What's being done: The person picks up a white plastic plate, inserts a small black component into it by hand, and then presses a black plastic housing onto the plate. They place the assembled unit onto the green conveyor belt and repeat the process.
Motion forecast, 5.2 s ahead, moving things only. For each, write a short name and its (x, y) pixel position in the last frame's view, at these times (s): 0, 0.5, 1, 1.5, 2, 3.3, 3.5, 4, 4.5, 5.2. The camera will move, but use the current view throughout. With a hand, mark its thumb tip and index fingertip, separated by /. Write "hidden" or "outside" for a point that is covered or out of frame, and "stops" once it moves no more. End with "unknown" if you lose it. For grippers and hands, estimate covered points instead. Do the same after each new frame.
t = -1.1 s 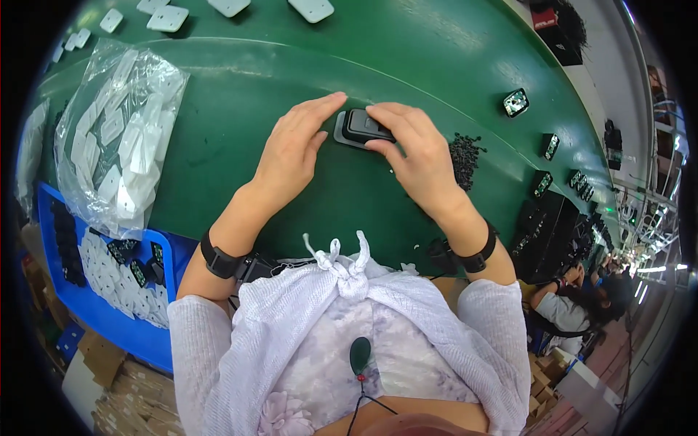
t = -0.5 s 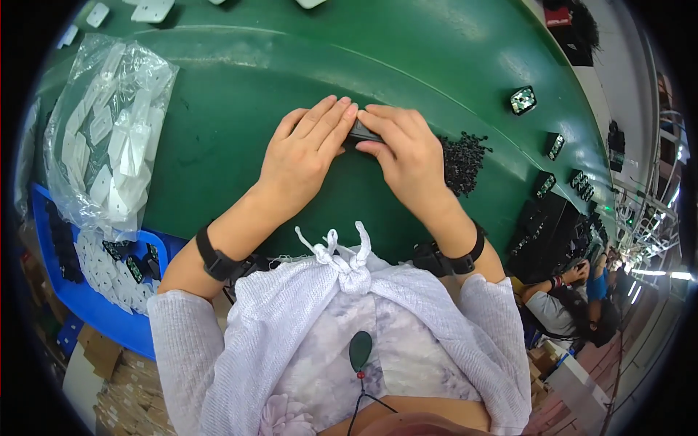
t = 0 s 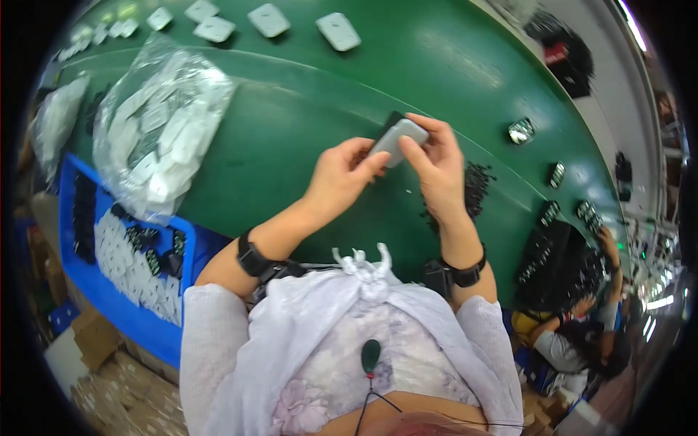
white plastic plate: (398, 143) (443, 87) (407, 54) stops
black plastic housing: (393, 122) (430, 69) (397, 60) stops
white plastic plate: hidden hidden hidden (285, 119) (430, 185) (421, 172) (420, 187) (345, 149) (370, 150) (357, 158)
black plastic housing: (550, 213) (550, 213) (550, 213) (550, 213) (550, 213) (550, 213) (550, 213) (531, 189) (501, 156) (427, 131)
left hand: (385, 154)/(384, 150) (174, 106)/(174, 97) (144, 132)/(152, 100) (263, 113)/(264, 111) (405, 177)/(414, 169) (390, 179)/(387, 179) (383, 183)/(387, 181) (331, 119)/(334, 120) (357, 135)/(363, 120) (346, 176)/(364, 139)
right hand: (404, 142)/(410, 117) (447, 82)/(444, 63) (484, 61)/(482, 56) (489, 180)/(493, 175) (459, 180)/(459, 173) (410, 174)/(431, 168) (395, 190)/(411, 180) (535, 197)/(552, 198) (499, 158)/(516, 145) (375, 172)/(366, 162)

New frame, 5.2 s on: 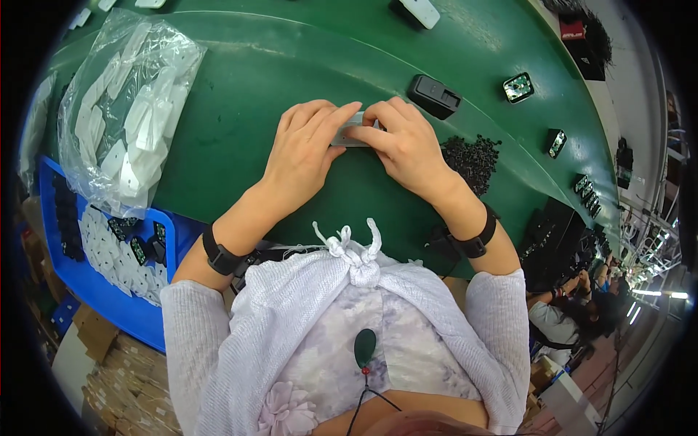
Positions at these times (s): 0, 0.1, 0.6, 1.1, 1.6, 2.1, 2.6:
left hand: (337, 145)/(359, 104) (336, 146)/(357, 104) (349, 140)/(355, 120) (364, 139)/(359, 142) (360, 133)/(354, 138) (348, 126)/(339, 120) (333, 149)/(341, 121)
right hand: (370, 141)/(360, 130) (367, 138)/(360, 130) (370, 135)/(371, 132) (371, 145)/(378, 134) (376, 144)/(382, 139) (383, 135)/(387, 131) (375, 133)/(381, 129)

